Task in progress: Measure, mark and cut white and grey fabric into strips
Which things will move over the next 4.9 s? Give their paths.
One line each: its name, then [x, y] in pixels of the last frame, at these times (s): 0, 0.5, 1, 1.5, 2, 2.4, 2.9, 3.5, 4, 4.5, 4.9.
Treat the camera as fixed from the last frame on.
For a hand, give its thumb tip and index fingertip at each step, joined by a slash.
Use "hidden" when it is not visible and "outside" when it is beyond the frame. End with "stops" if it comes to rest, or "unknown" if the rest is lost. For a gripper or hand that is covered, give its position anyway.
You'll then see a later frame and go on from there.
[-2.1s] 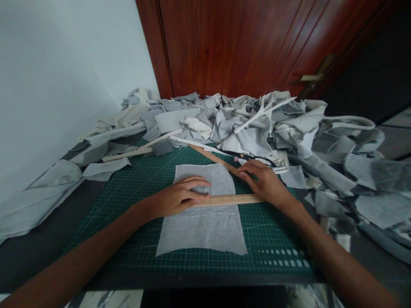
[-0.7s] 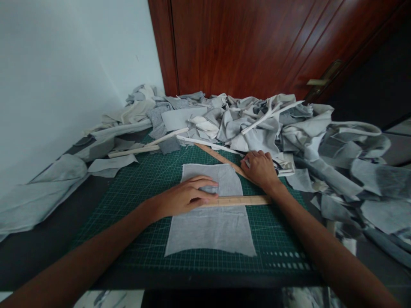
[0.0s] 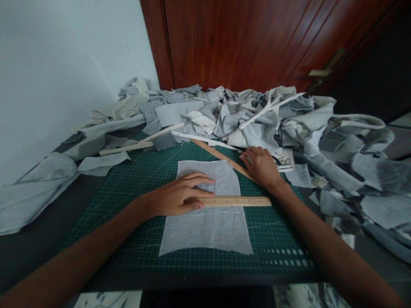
wooden ruler: [222, 201] [219, 198] [220, 198] [220, 198] [220, 198] [218, 198] [211, 198] [216, 197] [222, 198] stops
pink tailor's chalk: [237, 170] [229, 181] [229, 184] [229, 185] [226, 189] [219, 197] [215, 202] [222, 202] [230, 202] [241, 202] [247, 201]
right hand: [243, 156]/[242, 158] [228, 186]/[224, 180] [227, 188]/[222, 187] [227, 188]/[226, 189] [224, 192]/[221, 193] [218, 202]/[216, 200] [215, 206]/[214, 206] [223, 205]/[222, 206] [231, 205]/[230, 206] [242, 206]/[241, 206] [248, 205]/[247, 205]

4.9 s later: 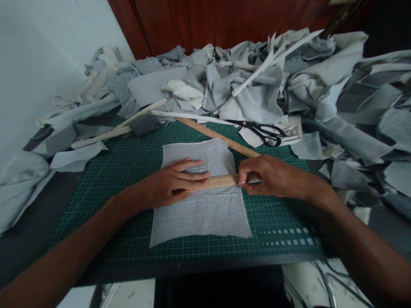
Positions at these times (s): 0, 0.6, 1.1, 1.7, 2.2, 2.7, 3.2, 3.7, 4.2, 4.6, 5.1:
pink tailor's chalk: [242, 184] [243, 184] [229, 187] [246, 183] [225, 186] [226, 180] stops
left hand: [193, 191]/[214, 184] [193, 191]/[213, 185] [193, 190]/[212, 185] [194, 190]/[214, 184] [194, 191]/[214, 183] [188, 191]/[197, 188] [184, 192]/[191, 192] stops
right hand: [244, 187]/[243, 187] [244, 188]/[242, 189] [232, 189]/[230, 191] [250, 188]/[249, 187] [222, 193]/[227, 192] [222, 187]/[228, 185] stops

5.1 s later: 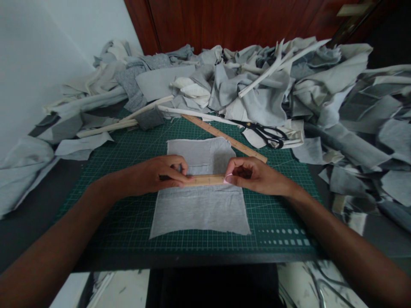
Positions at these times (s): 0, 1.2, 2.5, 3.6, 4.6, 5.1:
wooden ruler: [215, 179] [214, 179] [214, 179] [205, 181] [204, 182] [209, 182]
pink tailor's chalk: [229, 178] [229, 178] [197, 185] [213, 185] [192, 177] [193, 179]
left hand: [185, 184]/[191, 187] [186, 184]/[193, 186] [186, 185]/[191, 187] [186, 185]/[191, 187] [182, 184]/[187, 188] [151, 197]/[162, 183]
right hand: [224, 183]/[231, 183] [224, 183]/[231, 183] [196, 190]/[199, 190] [215, 189]/[215, 189] [187, 181]/[196, 180] [187, 184]/[196, 182]

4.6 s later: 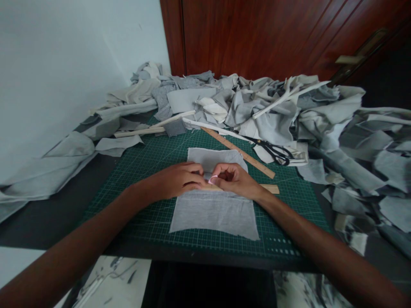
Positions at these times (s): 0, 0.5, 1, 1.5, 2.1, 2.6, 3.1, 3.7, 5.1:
wooden ruler: [220, 187] [225, 188] [219, 189] [223, 191] [229, 191] [222, 191] [216, 190] [221, 190] hidden
pink tailor's chalk: [213, 180] [214, 182] [210, 184] [184, 190] [179, 192] [196, 193] [223, 194] [248, 170] hidden
left hand: [202, 186]/[204, 191] [175, 194]/[183, 183] [184, 212]/[185, 185] [185, 212]/[186, 185] [184, 212]/[181, 182] [185, 212]/[187, 184] [186, 212]/[186, 185] [183, 209]/[185, 184] unknown
right hand: [209, 183]/[215, 183] [208, 185]/[214, 185] [205, 186]/[212, 186] [189, 192]/[189, 192] [184, 191]/[183, 192] [199, 193]/[199, 193] [226, 195]/[226, 195] [244, 168]/[245, 170] [275, 155]/[270, 149]

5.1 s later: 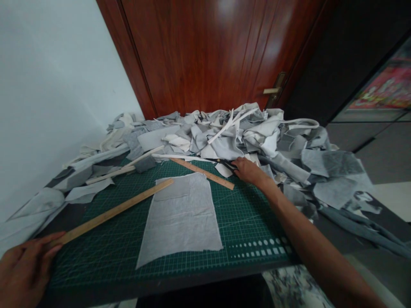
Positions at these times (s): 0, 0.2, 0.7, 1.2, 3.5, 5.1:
wooden ruler: hidden hidden [122, 206] [114, 214] stops
black-handled scissors: [228, 163] [227, 162] [235, 157] [265, 195] [247, 206] hidden
right hand: [236, 170]/[232, 166] [237, 171]/[232, 166] [241, 172]/[242, 158] [273, 205]/[276, 205] [260, 218]/[267, 207] unknown

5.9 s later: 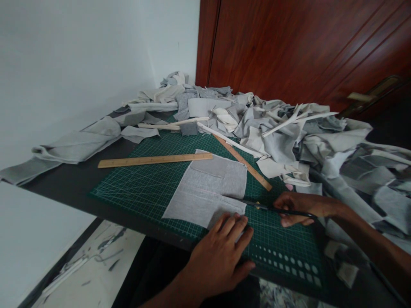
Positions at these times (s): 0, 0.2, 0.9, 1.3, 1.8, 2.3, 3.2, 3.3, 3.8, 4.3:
black-handled scissors: [268, 207] [268, 207] [267, 207] [262, 205] [255, 203] [254, 203] [251, 202] [247, 202] [243, 200] [243, 201]
right hand: [281, 229]/[289, 219] [282, 228]/[290, 219] [283, 225]/[289, 219] [283, 220]/[282, 219] [269, 217]/[278, 215] [271, 223]/[279, 213] [268, 219]/[273, 213] [266, 217]/[270, 212] [256, 216]/[263, 213] [257, 217]/[266, 210]

